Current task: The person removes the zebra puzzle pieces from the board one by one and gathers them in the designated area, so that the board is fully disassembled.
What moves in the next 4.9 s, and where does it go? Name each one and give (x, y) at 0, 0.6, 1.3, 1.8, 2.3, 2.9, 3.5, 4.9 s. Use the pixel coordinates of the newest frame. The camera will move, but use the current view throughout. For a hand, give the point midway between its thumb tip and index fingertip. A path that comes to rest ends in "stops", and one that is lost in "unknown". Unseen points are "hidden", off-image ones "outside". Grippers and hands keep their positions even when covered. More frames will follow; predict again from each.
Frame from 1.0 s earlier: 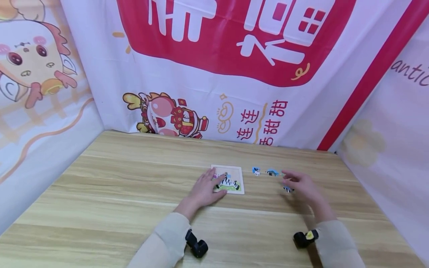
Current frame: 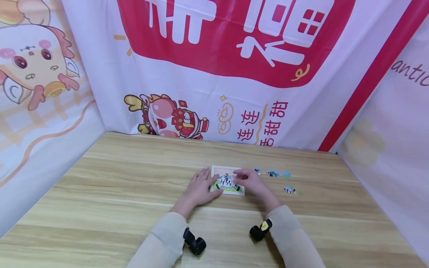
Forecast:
zebra puzzle piece with black stripes and blue tip: (227, 179) (226, 179) (227, 178) (228, 178) (237, 173) (268, 174) (278, 185) (276, 187)
right hand: (229, 176) (225, 179) (226, 177) (226, 177) (237, 172) (268, 174) (278, 183) (276, 183)

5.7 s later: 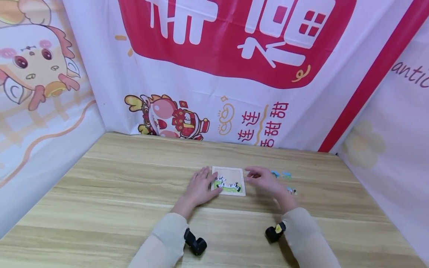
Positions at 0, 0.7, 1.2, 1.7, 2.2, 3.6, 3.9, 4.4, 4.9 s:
white zebra puzzle piece with pink patch: (221, 179) (221, 179) (219, 178) (219, 177) (219, 178) (259, 178) (261, 181) stops
right hand: (242, 173) (223, 176) (219, 179) (219, 179) (218, 179) (257, 179) (260, 181) stops

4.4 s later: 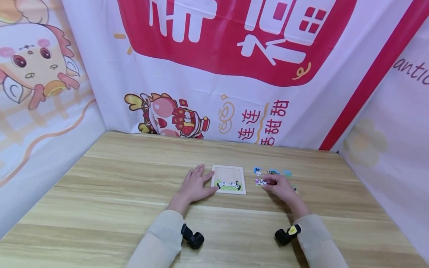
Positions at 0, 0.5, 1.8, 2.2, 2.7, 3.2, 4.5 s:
green corner puzzle piece with striped leg: (238, 186) (238, 186) (238, 186) (238, 186) (238, 184) (238, 185) (291, 191)
right hand: (259, 182) (258, 182) (236, 186) (235, 188) (236, 187) (236, 185) (290, 192)

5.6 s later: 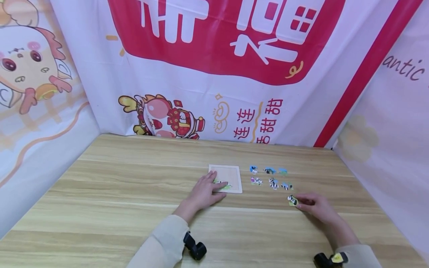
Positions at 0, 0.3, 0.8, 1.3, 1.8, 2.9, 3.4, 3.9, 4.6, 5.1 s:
zebra belly puzzle piece with green edge: (227, 186) (227, 186) (227, 186) (227, 186) (227, 186) (224, 185) (224, 185) (228, 183) (260, 184) (277, 190)
right hand: (291, 200) (290, 200) (284, 187) (248, 177) (227, 181) (223, 186) (223, 184) (228, 182) (257, 183) (275, 190)

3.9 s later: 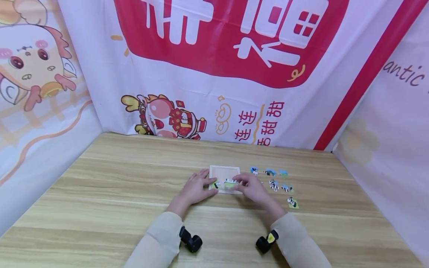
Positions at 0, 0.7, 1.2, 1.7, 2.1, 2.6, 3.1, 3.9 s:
zebra belly puzzle piece with green edge: (230, 184) (261, 185) (278, 191) (281, 198) stops
right hand: (229, 183) (258, 184) (276, 191) (280, 197) (277, 199) (276, 200) (278, 195) (274, 175)

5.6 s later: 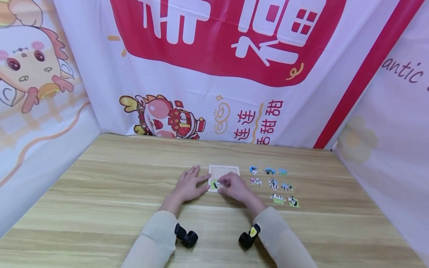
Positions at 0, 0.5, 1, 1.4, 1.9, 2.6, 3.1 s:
green corner puzzle piece with black hoof: (215, 185) (215, 184) (223, 179) (240, 179) (257, 186) (259, 194) (258, 194)
right hand: (214, 185) (214, 184) (222, 179) (239, 178) (256, 187) (258, 194) (257, 193)

